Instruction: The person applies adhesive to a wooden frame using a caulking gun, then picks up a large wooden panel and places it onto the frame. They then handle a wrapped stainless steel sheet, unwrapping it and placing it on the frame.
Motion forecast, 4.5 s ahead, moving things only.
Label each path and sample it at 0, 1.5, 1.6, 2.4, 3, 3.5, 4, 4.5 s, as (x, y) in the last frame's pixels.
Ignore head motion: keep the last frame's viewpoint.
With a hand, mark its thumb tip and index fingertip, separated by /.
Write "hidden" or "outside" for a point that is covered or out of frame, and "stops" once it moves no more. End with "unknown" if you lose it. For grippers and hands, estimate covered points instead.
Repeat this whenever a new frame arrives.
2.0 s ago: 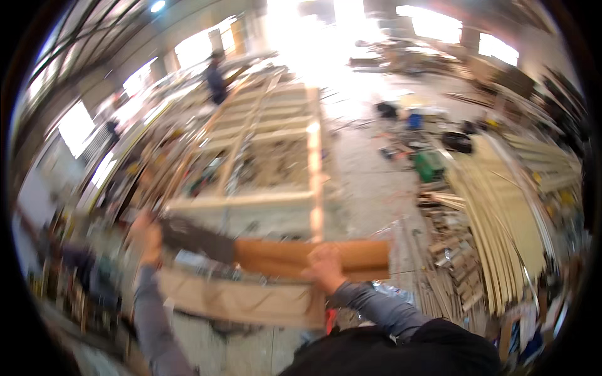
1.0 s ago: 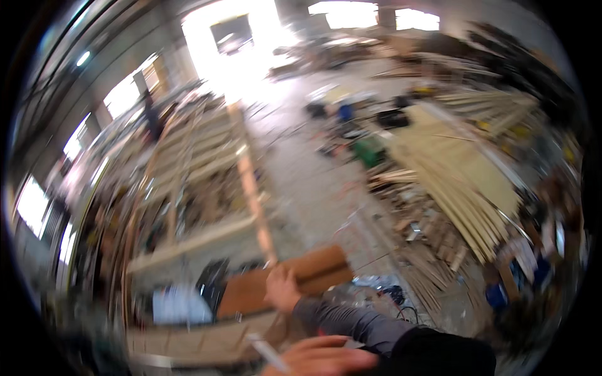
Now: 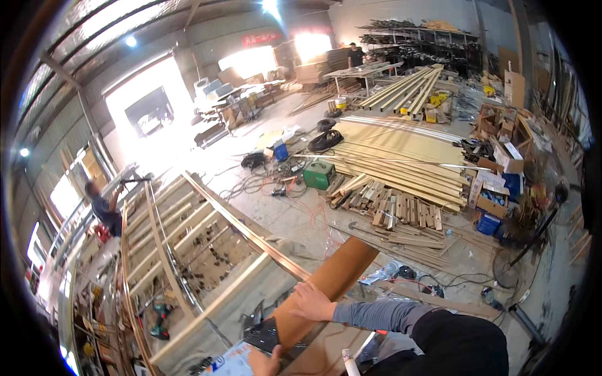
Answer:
bronze stainless steel sheet: (306, 299) (260, 361) (263, 360) (270, 327) (258, 317) (252, 338) (254, 351) outside
black and blue protective film: (249, 348) outside outside outside (157, 362) (141, 360) outside hidden
right hand: (295, 312)/(299, 294) (299, 313)/(295, 288) (298, 310)/(293, 287) (256, 303)/(277, 296) (293, 273)/(316, 266) (313, 286)/(334, 281) (305, 302)/(327, 293) (311, 314)/(335, 291)

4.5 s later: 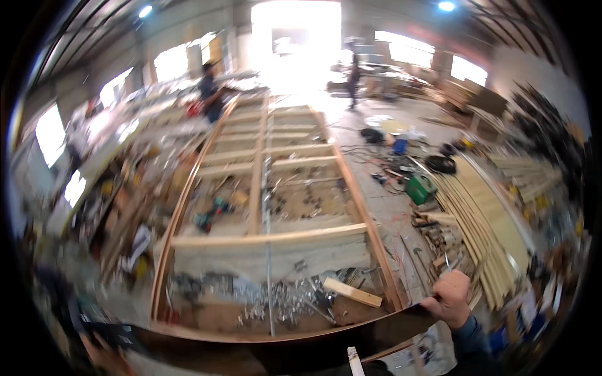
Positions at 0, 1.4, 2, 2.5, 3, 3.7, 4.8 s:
bronze stainless steel sheet: (277, 357) (325, 271) (266, 331) (256, 338) (241, 343) (246, 348) (254, 352)
black and blue protective film: (105, 331) outside outside stops
left hand: (99, 331)/(86, 328) outside (272, 352)/(272, 345) (241, 355)/(240, 347) (211, 354)/(211, 349) (215, 356)/(214, 352) (279, 334)/(269, 333)
right hand: (415, 308)/(440, 300) (421, 270)/(422, 283) (360, 308)/(373, 313) (365, 310)/(366, 297) (344, 323)/(359, 316) (338, 328)/(357, 320) (329, 336)/(348, 328)

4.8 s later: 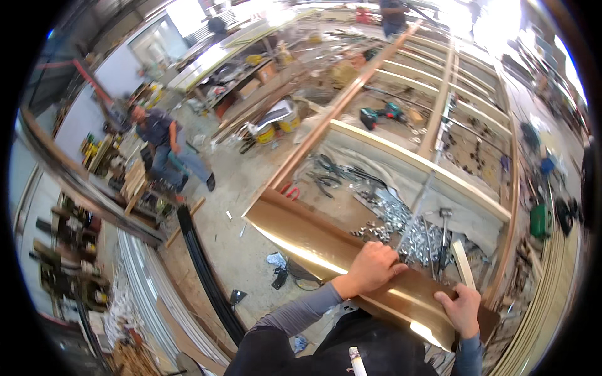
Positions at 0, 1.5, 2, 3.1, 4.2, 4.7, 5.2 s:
bronze stainless steel sheet: (362, 273) (449, 315) (442, 314) (413, 288) (345, 263) (341, 263) (351, 260)
left hand: (403, 269)/(393, 262) (389, 268)/(383, 259) (385, 269)/(382, 258) (391, 276)/(388, 263) (356, 251)/(354, 238) (354, 252)/(352, 240) (352, 255)/(351, 235)
right hand: (436, 296)/(454, 298) (428, 285)/(437, 288) (421, 283)/(433, 285) (422, 290)/(436, 293) (420, 295)/(431, 286) stops

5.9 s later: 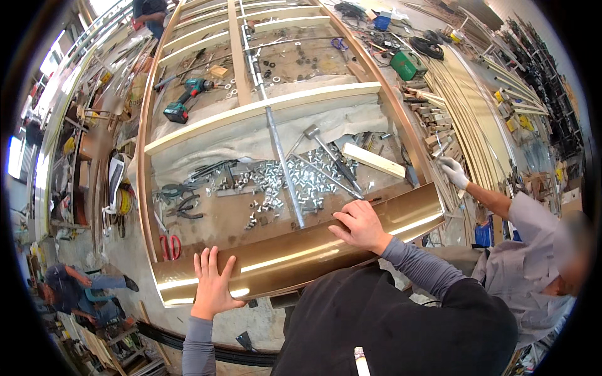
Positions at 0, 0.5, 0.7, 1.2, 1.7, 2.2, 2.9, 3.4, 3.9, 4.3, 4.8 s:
bronze stainless steel sheet: (296, 256) (287, 259) (261, 274) (238, 298) (238, 298) (290, 251) (294, 253) (294, 251) (289, 257) (250, 274) (259, 272)
cigarette: (361, 362) (361, 362) (361, 362) (361, 362) (313, 268) (216, 252) (217, 250) (219, 247) (219, 243) (196, 275) (196, 276)
black-handled metal hammer: (331, 156) (331, 156) (329, 153) (331, 150) (329, 152) (324, 153) (325, 152) (327, 150) (328, 147) (317, 131) (236, 220)
left hand: (244, 302)/(232, 258) (243, 300)/(235, 259) (246, 298)/(234, 257) (258, 305)/(219, 267) unknown
right hand: (334, 228)/(338, 217) (334, 224)/(338, 216) (341, 189)/(348, 180) (340, 172)/(344, 170) (335, 178)/(341, 177) (331, 178)/(340, 176) (332, 172)/(338, 174) (333, 169)/(338, 171) (335, 163)/(338, 166) (330, 155)/(328, 148) (261, 227)/(249, 214)

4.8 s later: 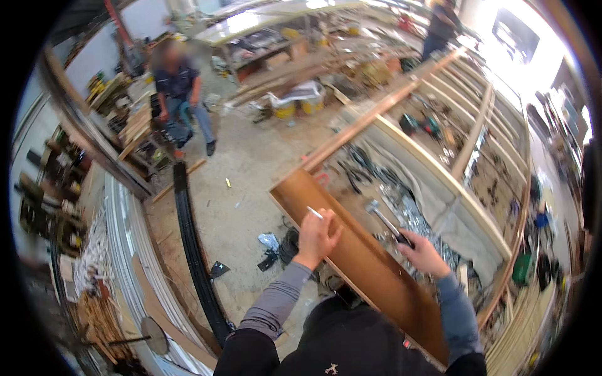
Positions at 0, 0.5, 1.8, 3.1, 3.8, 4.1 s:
bronze stainless steel sheet: (357, 263) (361, 260) (380, 284) (409, 293) (397, 292) (399, 295)
cigarette: (315, 212) (313, 215) (371, 240) (424, 288) (386, 258) (382, 262)
black-handled metal hammer: (389, 224) (379, 234) (463, 310) (459, 294) (454, 292) (454, 292)
left hand: (339, 227)/(331, 213) (338, 229)/(330, 216) (389, 264)/(391, 252) (435, 308)/(438, 300) (401, 277)/(404, 266) (401, 280)/(401, 267)
right hand: (399, 245)/(398, 231) (395, 255)/(392, 238) (466, 333)/(470, 317) (455, 313)/(459, 301) (442, 310)/(441, 315) (438, 311)/(437, 319)

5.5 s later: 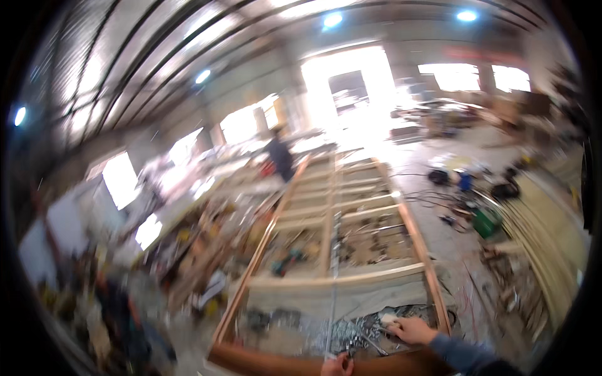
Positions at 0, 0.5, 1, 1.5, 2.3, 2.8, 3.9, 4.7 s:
bronze stainless steel sheet: (315, 367) (317, 371) (333, 375) (334, 373) (357, 371) (352, 373) (394, 366) (396, 347)
cigarette: (331, 357) (344, 351) (342, 355) (310, 353) (312, 350) (310, 349) (417, 356) hidden
left hand: (355, 359)/(348, 351) (362, 357)/(357, 352) (363, 361)/(357, 355) (337, 360)/(331, 353) (337, 360)/(328, 354) (336, 355)/(329, 349) (435, 355)/(431, 345) (417, 354)/(405, 351)
right hand: (389, 326)/(394, 322) (411, 345)/(416, 344) (421, 350)/(436, 353) (410, 352)/(425, 353) (409, 344)/(422, 352) (405, 344)/(409, 349) (490, 374)/(493, 362) (527, 347)/(527, 353)

